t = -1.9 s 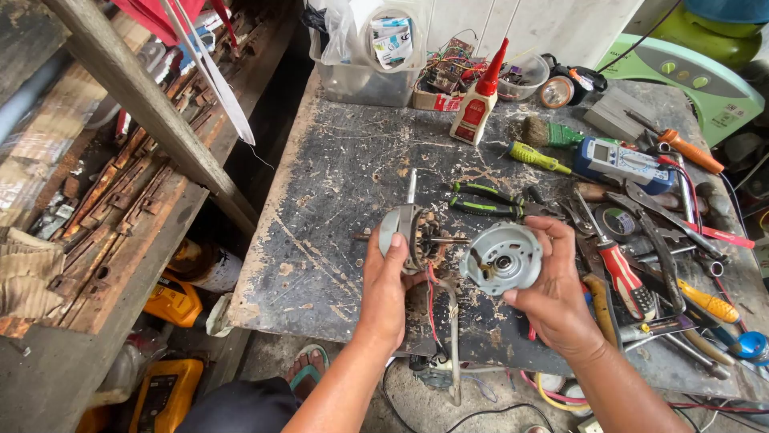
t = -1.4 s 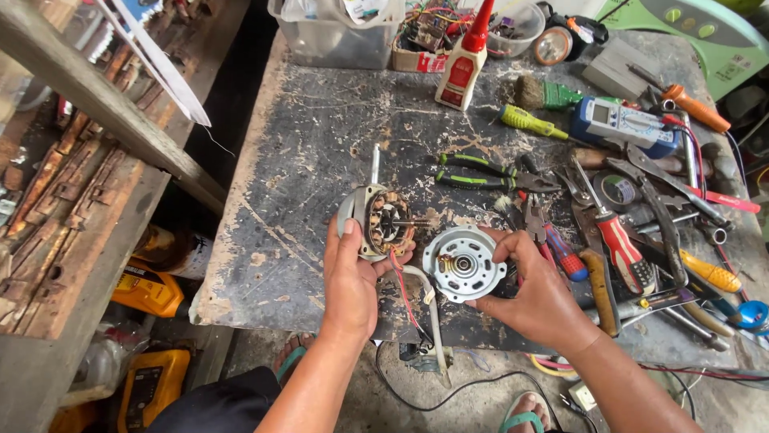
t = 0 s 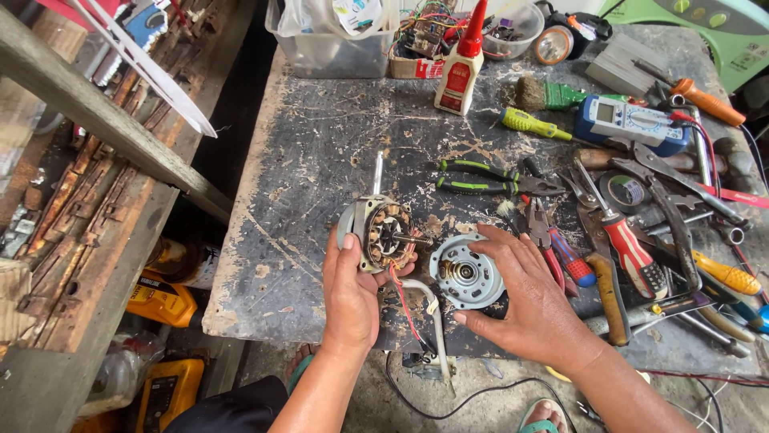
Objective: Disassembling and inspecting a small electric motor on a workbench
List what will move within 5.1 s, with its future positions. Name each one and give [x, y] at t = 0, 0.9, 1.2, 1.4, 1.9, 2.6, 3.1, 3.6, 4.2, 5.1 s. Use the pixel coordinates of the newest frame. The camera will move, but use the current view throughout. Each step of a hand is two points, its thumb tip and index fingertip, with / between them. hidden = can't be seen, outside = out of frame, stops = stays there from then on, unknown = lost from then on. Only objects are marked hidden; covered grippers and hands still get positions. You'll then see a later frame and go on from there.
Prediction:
small electric motor with copper windings: [377, 233] [369, 232] [370, 234] [377, 234] [379, 237] [388, 244] [378, 246] [362, 243] [367, 250] [371, 248]
white oil bottle with red nozzle: [459, 76] [459, 76] [454, 71] [455, 71] [522, 171] [530, 318] [537, 219] [513, 299] [522, 310] [565, 235]
left hand: [352, 239]/[361, 214] [365, 237]/[358, 211] [364, 236]/[364, 214] [358, 240]/[366, 215] [359, 250]/[364, 217] [387, 270]/[369, 223] [363, 266]/[358, 226] [370, 267]/[347, 226] [374, 273]/[350, 234] [349, 266]/[354, 236]
right hand: [458, 318]/[470, 252] [473, 132]/[521, 91] [443, 101]/[466, 76] [445, 91]/[462, 69] [516, 207]/[531, 161] [527, 343]/[538, 303] [523, 248]/[540, 212] [522, 332]/[525, 281] [518, 338]/[519, 294] [556, 269]/[562, 219]

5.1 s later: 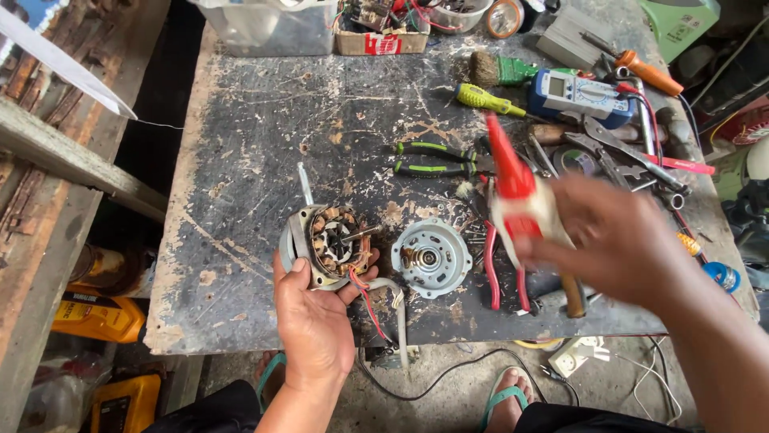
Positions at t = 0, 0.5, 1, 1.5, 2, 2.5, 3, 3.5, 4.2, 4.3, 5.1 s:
small electric motor with copper windings: [328, 244] [336, 239] [326, 236] [329, 240] [327, 235] [324, 235] [331, 236] [347, 243] [360, 249] [359, 246] [359, 242]
white oil bottle with red nozzle: [526, 216] [410, 63] [409, 74] stops
small paintbrush with red-tipped handle: hidden hidden hidden hidden hidden hidden [502, 234] [512, 191] [441, 246] [455, 231] [441, 232]
red-handled pliers: [502, 259] [502, 259] [502, 259] [502, 259] [502, 259] [492, 265] [638, 247] [637, 226] [613, 246] stops
left hand: [305, 266]/[309, 232] [311, 258]/[312, 220] [310, 257]/[302, 218] [311, 255]/[305, 224] [313, 254]/[311, 226] [314, 247]/[310, 218] [320, 253]/[318, 216] [328, 259]/[334, 219] [345, 261]/[357, 217] [341, 255]/[355, 219] [347, 253]/[355, 220]
right hand: [519, 251]/[523, 200] [397, 85]/[418, 54] [609, 220]/[594, 208] [612, 309]/[599, 294] [530, 275]/[536, 260] [510, 258]/[507, 225] [532, 235]/[528, 231] [529, 223]/[530, 213] [466, 237]/[463, 232] [479, 229]/[477, 225] [455, 247]/[454, 229]

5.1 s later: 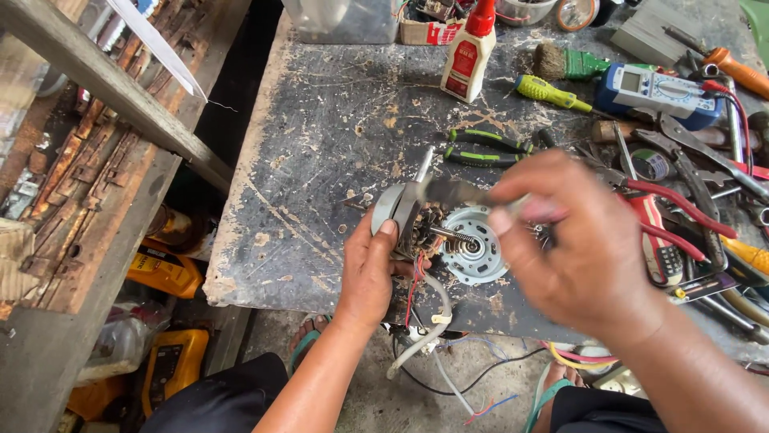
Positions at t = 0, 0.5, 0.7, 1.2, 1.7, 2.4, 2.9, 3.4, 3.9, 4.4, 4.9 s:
small paintbrush with red-tipped handle: [487, 198] [513, 171] [541, 152] [527, 175] [502, 207] [507, 206] [498, 209] [500, 207] [501, 215] [502, 236] [505, 260]
left hand: [389, 224]/[400, 196] [388, 227]/[401, 191] [380, 231]/[393, 202] [364, 234]/[385, 200] [361, 233]/[387, 204] [369, 235]/[386, 206] [367, 234]/[387, 204] [370, 233]/[393, 206] [363, 232]/[389, 205] [360, 233]/[382, 207] [362, 232]/[377, 199]
right hand: [500, 213]/[500, 196] [543, 162]/[545, 153] [570, 147]/[567, 137] [542, 171]/[545, 161] [520, 212]/[517, 200] [511, 223]/[519, 204] [514, 209]/[521, 202] [514, 205]/[520, 200] [509, 214]/[508, 210] [510, 231]/[509, 232] [524, 273]/[529, 261]

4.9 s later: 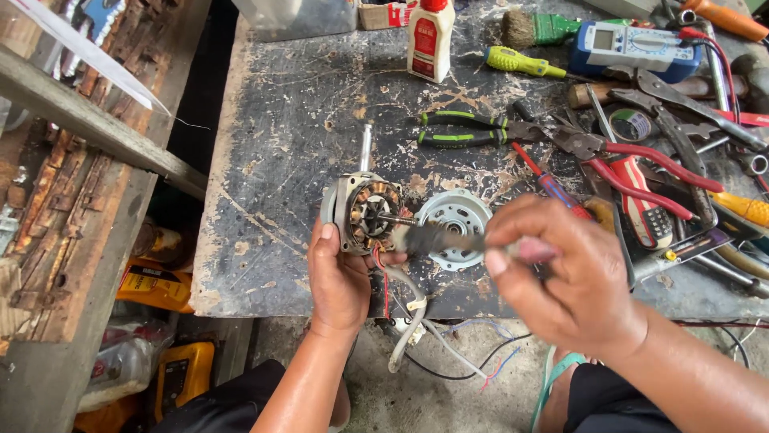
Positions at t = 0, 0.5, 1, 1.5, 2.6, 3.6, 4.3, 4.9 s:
small paintbrush with red-tipped handle: [473, 243] [487, 219] [482, 230] [439, 280] [444, 273] [435, 274] [394, 308] [436, 215]
left hand: [335, 230]/[350, 194] [335, 230]/[355, 199] [338, 229]/[353, 195] [333, 230]/[343, 190] [332, 229]/[346, 188] [345, 232]/[355, 193] [345, 230]/[357, 189] [356, 232]/[360, 189]
right hand: [493, 255]/[497, 241] [503, 237]/[502, 225] [479, 239]/[473, 226] [464, 308]/[439, 303] [473, 285]/[443, 294] [462, 286]/[431, 288] [409, 355]/[403, 331] [423, 220]/[417, 209]

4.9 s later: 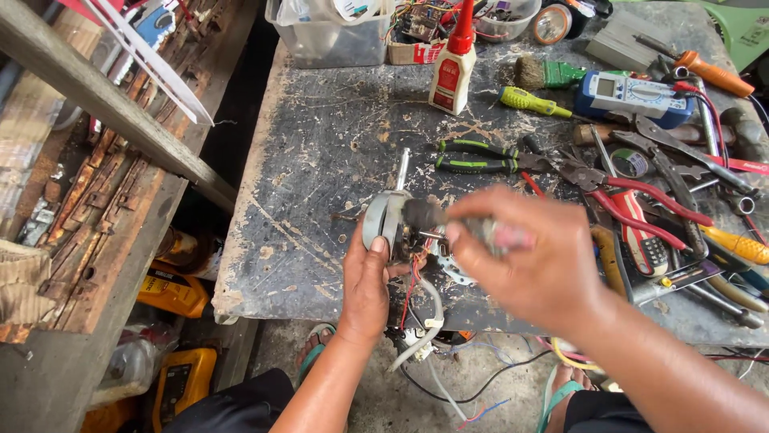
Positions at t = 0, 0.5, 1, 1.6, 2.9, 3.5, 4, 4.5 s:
small electric motor with copper windings: [393, 225] [396, 230] [386, 236] [373, 233] [384, 231] [392, 232] stops
small paintbrush with red-tipped handle: [463, 225] [492, 180] [495, 197] [487, 257] [480, 293] [483, 292] [489, 271] [507, 244]
left hand: [380, 240]/[383, 202] [371, 242]/[380, 207] [355, 240]/[379, 215] [339, 240]/[372, 223] [348, 240]/[367, 212] [359, 241]/[376, 210] [367, 243]/[379, 207] [374, 246]/[380, 209]
right hand: [452, 228]/[446, 219] [495, 170]/[492, 176] [493, 187]/[500, 197] [478, 262]/[483, 257] [481, 322]/[487, 310] [477, 306]/[485, 302] [482, 286]/[482, 283] [501, 251]/[509, 249]

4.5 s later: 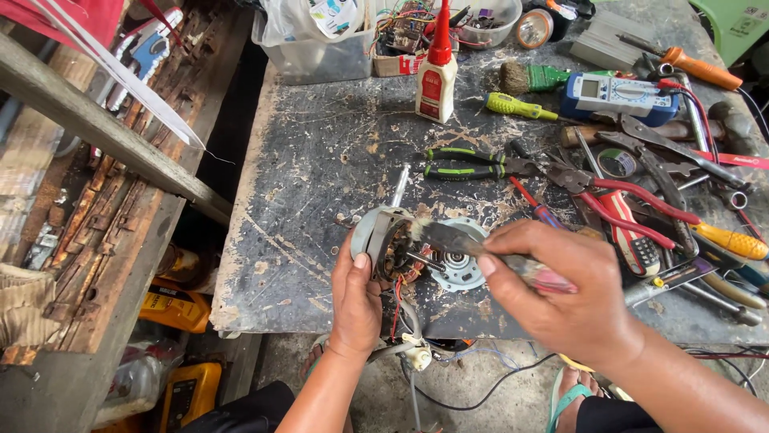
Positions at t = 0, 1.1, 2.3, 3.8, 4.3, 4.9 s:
small electric motor with copper windings: [386, 242] [372, 246] [360, 241] [365, 240] stops
small paintbrush with red-tipped handle: [487, 251] [492, 254] [450, 184] [438, 170] stops
left hand: [363, 257]/[369, 220] [343, 264]/[349, 224] [335, 260]/[341, 229] [340, 255]/[342, 227] [342, 252]/[347, 223] [344, 256]/[350, 225]
right hand: [481, 259]/[489, 256] [505, 275]/[504, 262] [482, 244]/[477, 227] [438, 254]/[439, 253] [436, 255]/[443, 252] [493, 230]/[485, 208]

